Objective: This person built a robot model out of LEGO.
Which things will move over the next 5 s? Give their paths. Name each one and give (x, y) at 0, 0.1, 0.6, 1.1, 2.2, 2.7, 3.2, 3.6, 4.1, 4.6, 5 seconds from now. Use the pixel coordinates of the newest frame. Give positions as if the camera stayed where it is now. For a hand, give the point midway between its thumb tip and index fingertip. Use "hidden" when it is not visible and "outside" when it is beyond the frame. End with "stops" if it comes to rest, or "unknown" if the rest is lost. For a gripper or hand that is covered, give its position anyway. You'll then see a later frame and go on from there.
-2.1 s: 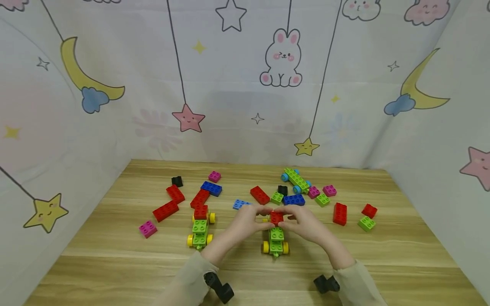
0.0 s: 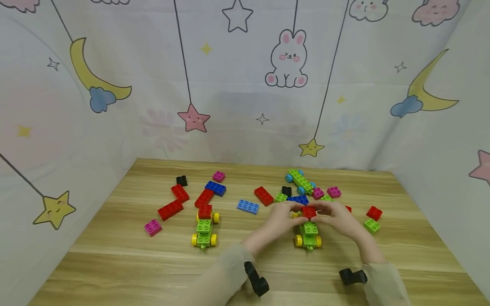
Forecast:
light blue flat LEGO plate: (248, 207) (248, 207) (248, 207) (248, 207) (248, 207) (249, 208) (254, 217) (261, 241) (261, 264) (259, 267) (258, 267)
left hand: (301, 211) (302, 210) (308, 210) (305, 211) (254, 204) (250, 207) (254, 216) (262, 240) (261, 264) (260, 267) (256, 267)

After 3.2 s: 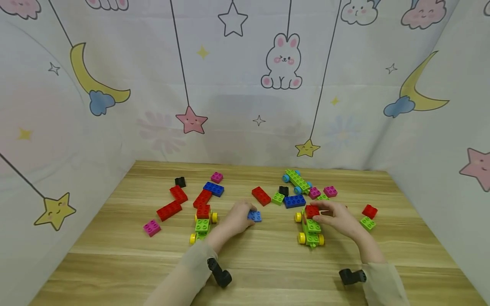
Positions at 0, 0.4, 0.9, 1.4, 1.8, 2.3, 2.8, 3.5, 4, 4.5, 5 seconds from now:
light blue flat LEGO plate: (251, 216) (258, 239) (258, 262) stops
left hand: (252, 216) (259, 238) (259, 262) (258, 265) (253, 265) (250, 264) stops
right hand: (306, 208) (307, 208) (306, 208) (307, 207) (307, 203) (289, 205) (269, 200) (251, 188) (254, 189) (253, 192) (251, 193)

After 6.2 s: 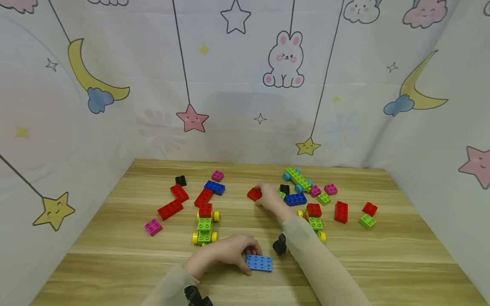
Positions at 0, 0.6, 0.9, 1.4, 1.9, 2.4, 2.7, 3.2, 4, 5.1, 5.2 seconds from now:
red rectangular LEGO brick: (257, 195) (256, 187) (254, 185) (258, 204) (270, 230) (276, 249) (276, 255) stops
right hand: (251, 194) (248, 185) (247, 184) (250, 201) (261, 228) (267, 250) (267, 256) (266, 258) (263, 258) (258, 257) (258, 257)

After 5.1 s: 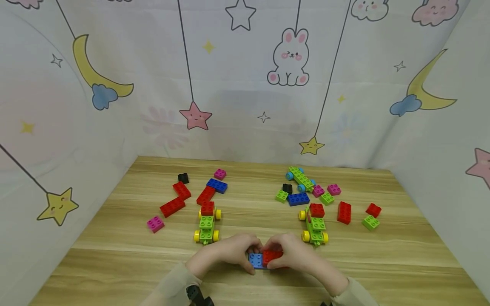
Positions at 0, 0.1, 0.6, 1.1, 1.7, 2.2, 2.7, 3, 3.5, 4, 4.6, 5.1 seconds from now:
left hand: (255, 261) (255, 260) (255, 261) (255, 261) (256, 261) (253, 242) (218, 197) (201, 181) (203, 186) (207, 191) stops

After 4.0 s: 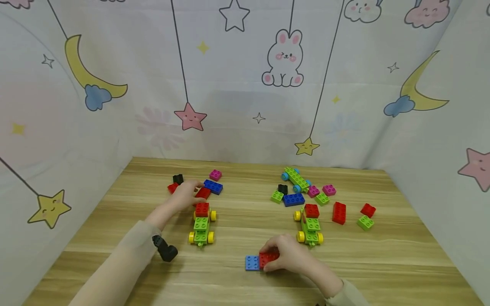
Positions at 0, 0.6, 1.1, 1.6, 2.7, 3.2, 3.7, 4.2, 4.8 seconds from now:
red rectangular LEGO brick: (201, 196) (200, 195) (200, 195) (199, 194) (229, 203) (241, 233) (246, 253) (247, 259) (247, 260)
left hand: (202, 192) (201, 192) (199, 194) (198, 193) (228, 202) (240, 232) (244, 253) (245, 259) (245, 261)

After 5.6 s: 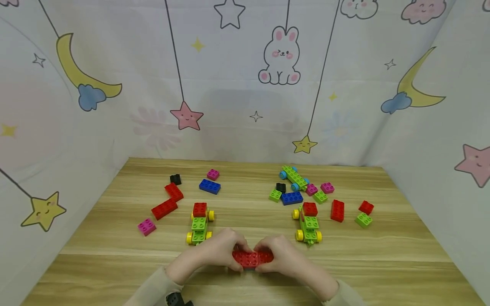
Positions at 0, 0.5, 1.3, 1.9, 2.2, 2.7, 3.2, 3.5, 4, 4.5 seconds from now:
left hand: (243, 260) (243, 260) (243, 260) (243, 260) (244, 260) (239, 240) (215, 208) (204, 202) (202, 207) (202, 208)

